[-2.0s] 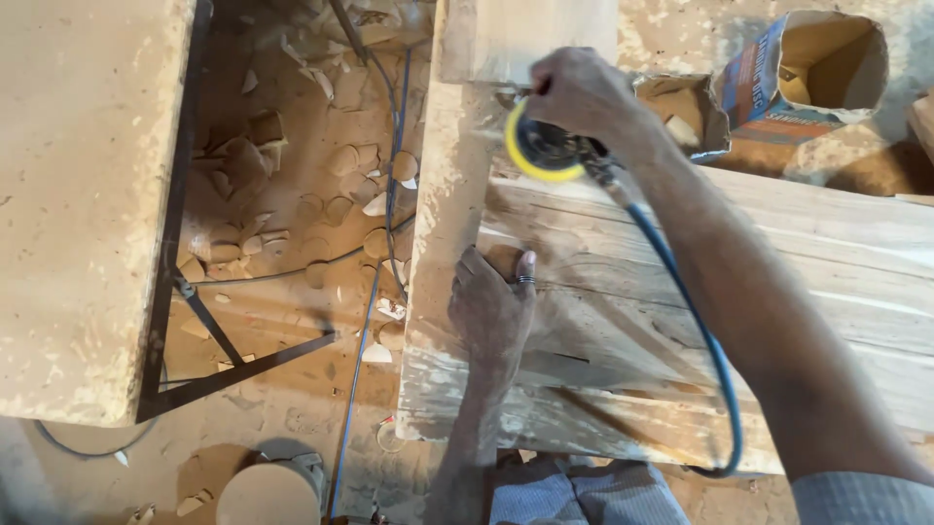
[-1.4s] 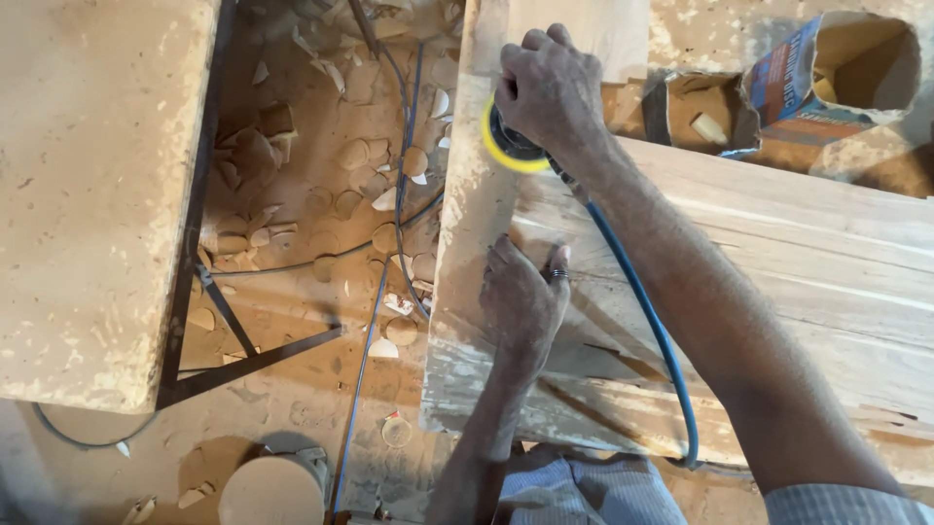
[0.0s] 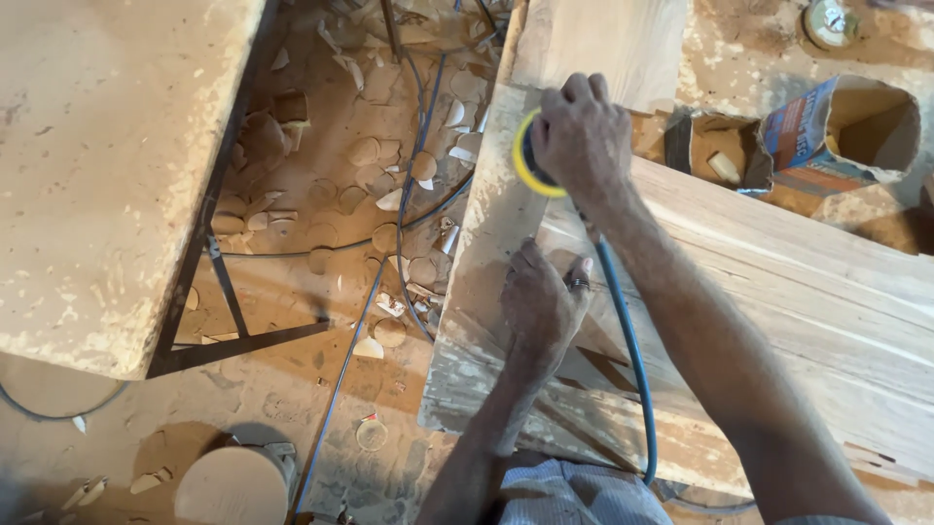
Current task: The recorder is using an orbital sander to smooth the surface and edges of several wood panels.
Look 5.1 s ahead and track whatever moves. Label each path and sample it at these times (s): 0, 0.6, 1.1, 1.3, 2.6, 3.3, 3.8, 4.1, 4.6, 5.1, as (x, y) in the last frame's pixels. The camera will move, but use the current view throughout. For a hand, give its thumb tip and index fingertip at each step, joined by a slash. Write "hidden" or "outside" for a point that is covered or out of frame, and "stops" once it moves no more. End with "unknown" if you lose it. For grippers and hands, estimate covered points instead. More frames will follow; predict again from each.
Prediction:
black orbital sander with yellow pad: (555, 150) (585, 164) (756, 209) (689, 212) (905, 297) (865, 255) (749, 212) (680, 188) (596, 187) (686, 223)
wood panel with pale streak and dark knot: (759, 321) (759, 321) (759, 321) (759, 321) (759, 321) (742, 297) (765, 309) (768, 312) (781, 329) (781, 329)
left hand: (588, 263)/(527, 242) (588, 263)/(526, 243) (590, 273)/(522, 255) (591, 277)/(523, 261) (695, 252)/(694, 195) (703, 248)/(700, 208) (672, 322)/(665, 273) (671, 336)/(661, 301) (668, 139)/(662, 140) (773, 178)/(762, 185)
right hand: (537, 116)/(551, 109) (572, 124)/(584, 115) (766, 168)/(776, 164) (700, 179)/(697, 166) (897, 278)/(926, 285) (844, 236)/(871, 230) (720, 197)/(748, 179) (651, 180)/(675, 158) (561, 174)/(564, 143) (678, 202)/(692, 180)

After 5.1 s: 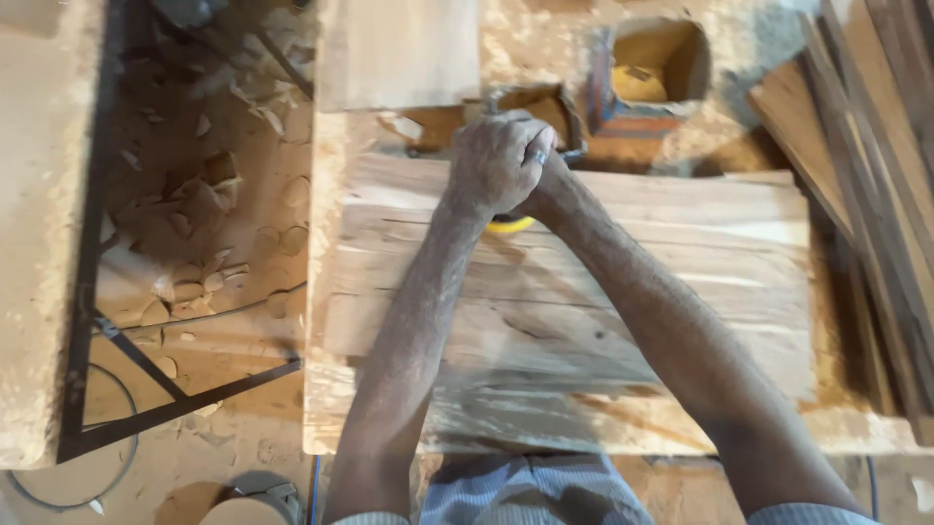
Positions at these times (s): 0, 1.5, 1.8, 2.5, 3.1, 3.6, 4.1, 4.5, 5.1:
black orbital sander with yellow pad: (508, 197) (755, 277) (728, 295) (623, 251) (540, 229) (467, 216) (385, 217) (358, 235) (417, 184)
left hand: (543, 138)/(544, 146) (861, 261)/(833, 268) (825, 277)/(814, 276) (702, 221)/(704, 224) (583, 195)/(592, 198) (492, 174)/(503, 179) (386, 172)/(406, 167) (319, 207)/(348, 201) (364, 231)/(341, 196)
right hand: (513, 176)/(521, 151) (739, 283)/(747, 286) (716, 260)/(718, 260) (617, 240)/(615, 241) (521, 232)/(522, 217) (462, 212)/(468, 196) (383, 189)/(388, 177) (373, 185)/(377, 168) (399, 179)/(411, 125)

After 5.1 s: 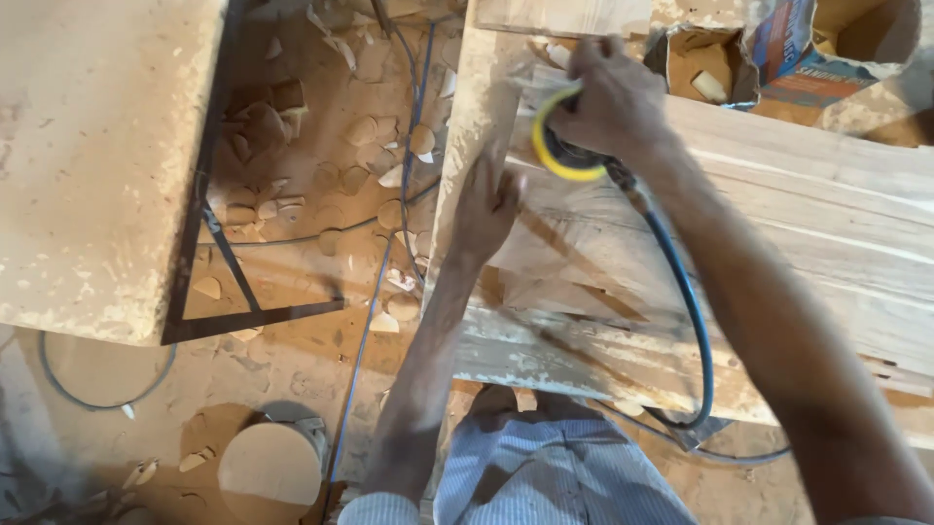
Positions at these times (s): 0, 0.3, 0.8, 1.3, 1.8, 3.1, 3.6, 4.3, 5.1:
black orbital sander with yellow pad: (575, 134) (653, 189) (567, 169) (566, 189) (544, 183) (565, 165) (527, 188) (644, 221) (901, 243)
left hand: (522, 172)/(500, 134) (516, 218)/(516, 216) (512, 238)/(520, 234) (514, 238)/(523, 237) (503, 278)/(523, 283) (496, 283)/(505, 315) (466, 246)/(468, 227) (693, 164)/(696, 183) outside
right hand: (560, 126)/(585, 74) (634, 199)/(681, 135) (558, 185)/(587, 135) (557, 203)/(589, 154) (533, 200)/(562, 156) (551, 183)/(581, 134) (510, 195)/(542, 145) (622, 223)/(648, 212) (879, 240)/(902, 235)

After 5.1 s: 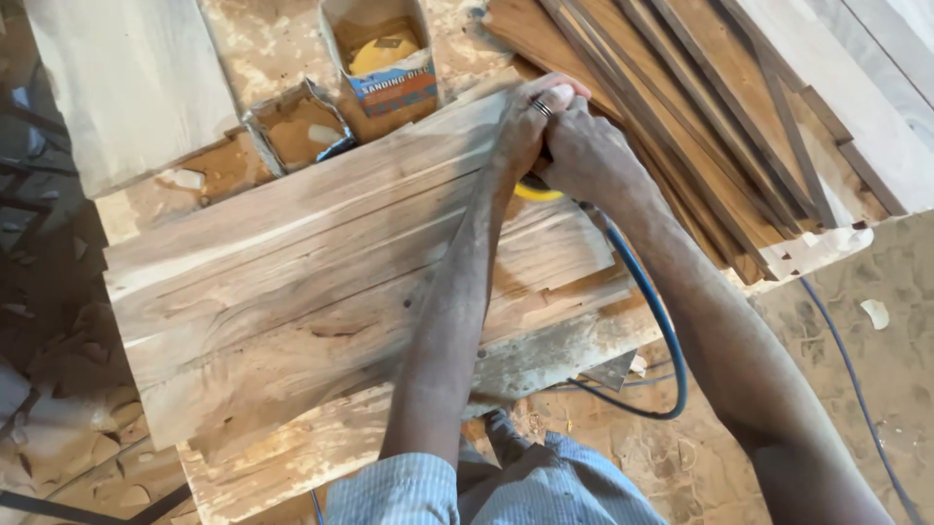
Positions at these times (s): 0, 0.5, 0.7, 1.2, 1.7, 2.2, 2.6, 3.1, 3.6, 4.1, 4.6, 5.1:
black orbital sander with yellow pad: (544, 160) (595, 216) (609, 232) (572, 200) (524, 235) (490, 285) (508, 258) (362, 310) (304, 319) (370, 309) (513, 281) (447, 320)
left hand: (565, 92)/(583, 99) (628, 165)/(632, 162) (640, 181)/(646, 179) (601, 144)/(604, 143) (538, 186)/(542, 176) (495, 242)/(504, 231) (512, 217)/(512, 207) (336, 276)/(351, 254) (267, 290)/(282, 268) (347, 268)/(359, 251) (516, 238)/(519, 224) (435, 287)/(441, 260)
right hand: (532, 166)/(554, 147) (583, 223)/(601, 192) (608, 238)/(615, 210) (564, 203)/(579, 167) (513, 248)/(515, 198) (479, 302)/(475, 249) (503, 277)/(503, 231) (360, 328)/(325, 277) (303, 329)/(278, 275) (365, 318)/(348, 263) (500, 299)/(501, 238) (447, 333)/(423, 282)

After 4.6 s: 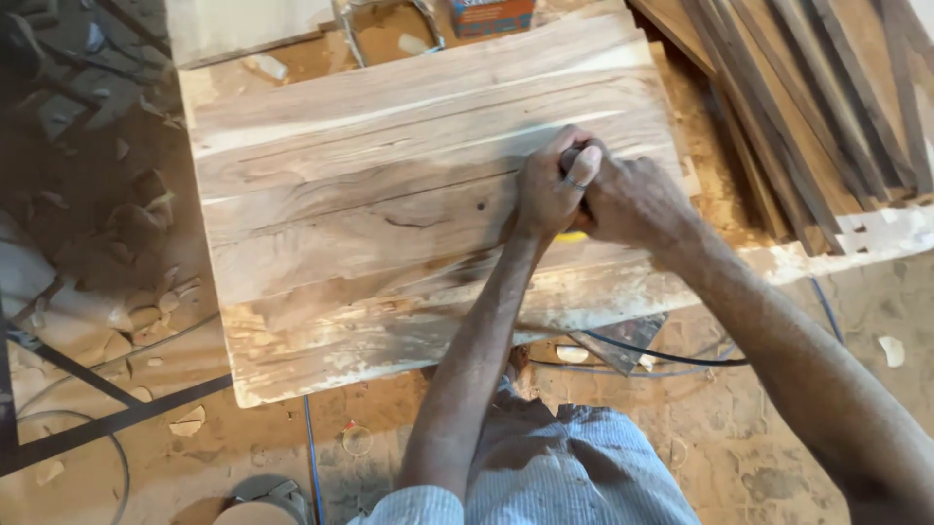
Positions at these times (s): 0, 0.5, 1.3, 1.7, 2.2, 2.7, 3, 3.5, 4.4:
black orbital sander with yellow pad: (575, 201) (506, 228) (327, 265) (226, 288) (359, 232) (576, 185) (692, 165) (539, 195) (337, 228)
left hand: (595, 149)/(593, 145) (512, 181)/(512, 167) (305, 230)/(322, 212) (178, 261)/(211, 239) (334, 183)/(369, 178) (593, 141)/(601, 133) (716, 136)/(723, 130) (582, 200)/(585, 171) (184, 242)/(236, 202)
right hand: (556, 222)/(569, 161) (499, 246)/(487, 190) (333, 278)/(303, 238) (265, 269)/(262, 240) (360, 228)/(368, 189) (563, 187)/(589, 165) (677, 176)/(696, 163) (692, 193)/(690, 187) (579, 209)/(571, 205)

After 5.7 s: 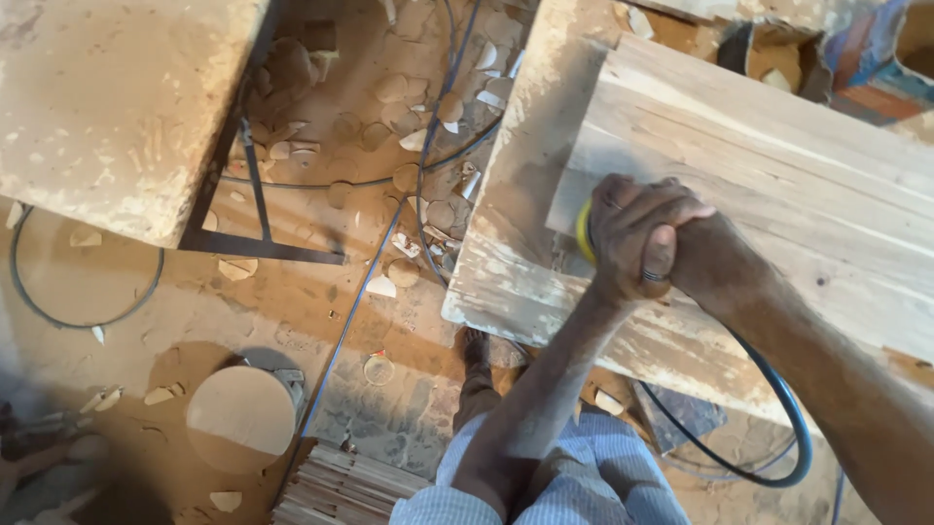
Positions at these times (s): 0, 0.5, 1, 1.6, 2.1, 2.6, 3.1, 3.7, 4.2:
black orbital sander with yellow pad: (617, 230) (587, 233) (761, 284) outside (837, 297) (920, 346) outside outside outside
wood panel with pale streak and dark knot: (773, 207) (773, 207) (773, 207) (773, 207) (759, 230) (773, 230) (884, 343) (763, 446) (732, 402)
left hand: (662, 226)/(703, 210) (629, 256)/(658, 226) (883, 332)/(896, 318) outside (813, 152)/(806, 113) (887, 155)/(858, 108) (916, 325)/(862, 272) (816, 459)/(776, 413) (653, 362)/(634, 313)
right hand: (642, 208)/(654, 194) (612, 266)/(611, 260) (732, 306)/(737, 286) (914, 383)/outside (840, 290)/(879, 265) (883, 360)/outside outside outside outside

